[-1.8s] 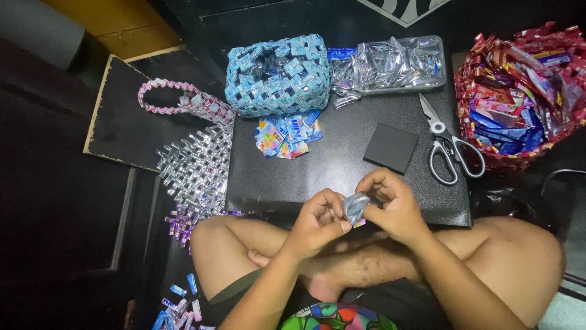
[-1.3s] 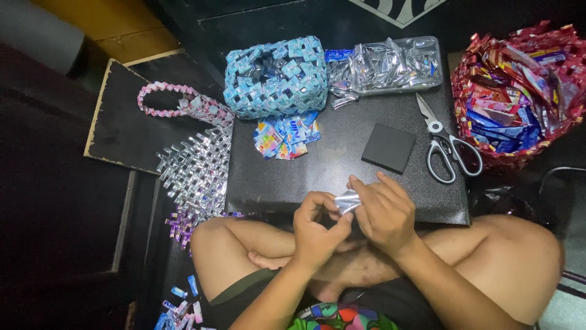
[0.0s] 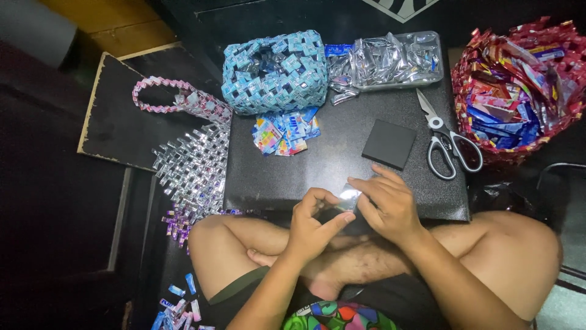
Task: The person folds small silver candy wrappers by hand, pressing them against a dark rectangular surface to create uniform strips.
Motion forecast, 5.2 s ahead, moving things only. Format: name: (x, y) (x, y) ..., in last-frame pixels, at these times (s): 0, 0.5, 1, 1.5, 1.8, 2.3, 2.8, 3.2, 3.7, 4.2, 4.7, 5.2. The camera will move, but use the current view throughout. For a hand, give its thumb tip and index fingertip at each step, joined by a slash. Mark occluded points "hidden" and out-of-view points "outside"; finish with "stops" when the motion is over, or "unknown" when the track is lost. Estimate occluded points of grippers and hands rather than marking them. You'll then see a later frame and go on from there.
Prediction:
small silver foil wrapper: (347, 200) (356, 199) (354, 199) (355, 197) (355, 197) (361, 197) (346, 182) (351, 189) (346, 198) (350, 208) (364, 233) (356, 226)
left hand: (352, 217)/(334, 206) (356, 217)/(334, 221) (359, 216)/(339, 219) (357, 212)/(343, 208) (364, 215)/(346, 201) (370, 218)/(350, 210) (343, 196)/(332, 184) (341, 198)/(350, 187) (327, 192)/(334, 181) (332, 197)/(334, 184) (343, 226)/(343, 217) (336, 220)/(327, 215)
right hand: (361, 190)/(351, 181) (367, 192)/(360, 185) (362, 191)/(350, 183) (363, 191)/(354, 184) (365, 191)/(360, 188) (369, 186)/(364, 186) (366, 187)/(364, 169) (360, 186)/(358, 170) (362, 191)/(359, 176) (362, 193)/(357, 181) (363, 210)/(359, 202) (374, 228)/(370, 205)

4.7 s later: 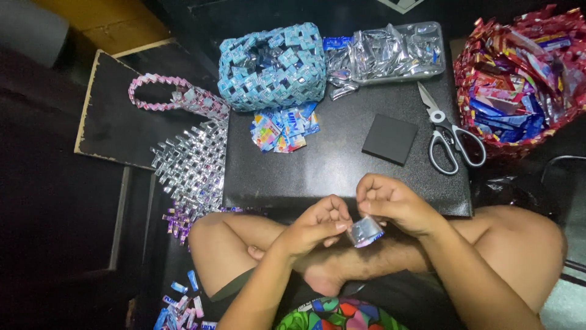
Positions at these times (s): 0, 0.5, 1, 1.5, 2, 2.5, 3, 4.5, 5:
small silver foil wrapper: (365, 231) (357, 224) (359, 216) (361, 205) (359, 200) (362, 205) (353, 203) (349, 198) (357, 203)
left hand: (344, 224)/(344, 214) (336, 218)/(327, 213) (346, 224)/(333, 219) (357, 222)/(338, 214) (358, 210)/(342, 207) (360, 220)/(348, 214) (357, 219)/(343, 203) (351, 213)/(341, 201) (359, 217)/(352, 205)
right hand: (364, 207)/(360, 199) (375, 226)/(371, 203) (369, 212)/(378, 187) (373, 196)/(368, 178) (375, 184)/(365, 165) (369, 191)/(361, 186) (363, 195)/(347, 178) (366, 196)/(353, 182) (368, 193)/(356, 191)

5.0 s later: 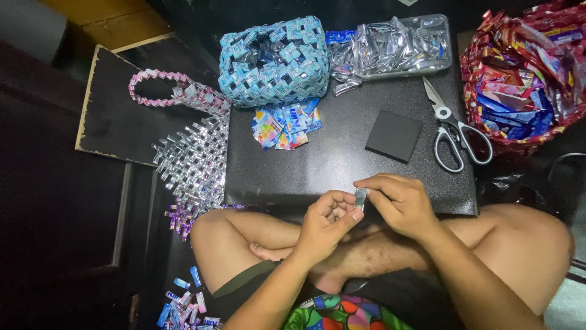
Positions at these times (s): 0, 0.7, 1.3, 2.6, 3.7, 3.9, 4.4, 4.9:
small silver foil wrapper: (360, 199) (361, 199) (364, 195) (354, 185) (351, 191) (352, 196) (350, 200) (346, 190)
left hand: (362, 214)/(355, 201) (364, 216)/(357, 203) (371, 211)/(363, 212) (349, 194)/(351, 193) (352, 202)/(345, 197) (350, 205)/(347, 200) (346, 209)/(341, 209) (336, 185)/(329, 181)
right hand: (371, 190)/(358, 187) (367, 187)/(356, 184) (372, 184)/(361, 182) (364, 187)/(362, 163) (358, 200)/(361, 198) (358, 203)/(361, 202) (360, 206)/(366, 211) (358, 199)/(351, 186)

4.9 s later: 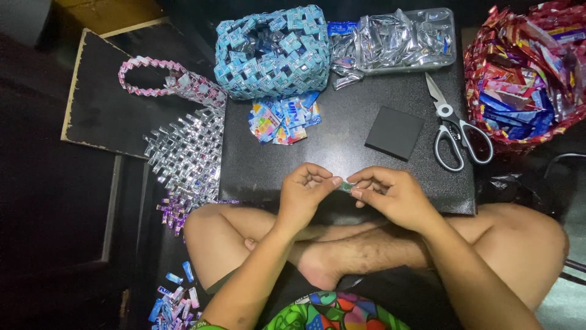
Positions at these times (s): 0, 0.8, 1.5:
left hand: (337, 181)/(329, 176) (341, 186)/(341, 169) (338, 181)/(338, 175)
right hand: (359, 195)/(352, 182) (358, 183)/(352, 176) (359, 179)/(358, 177)

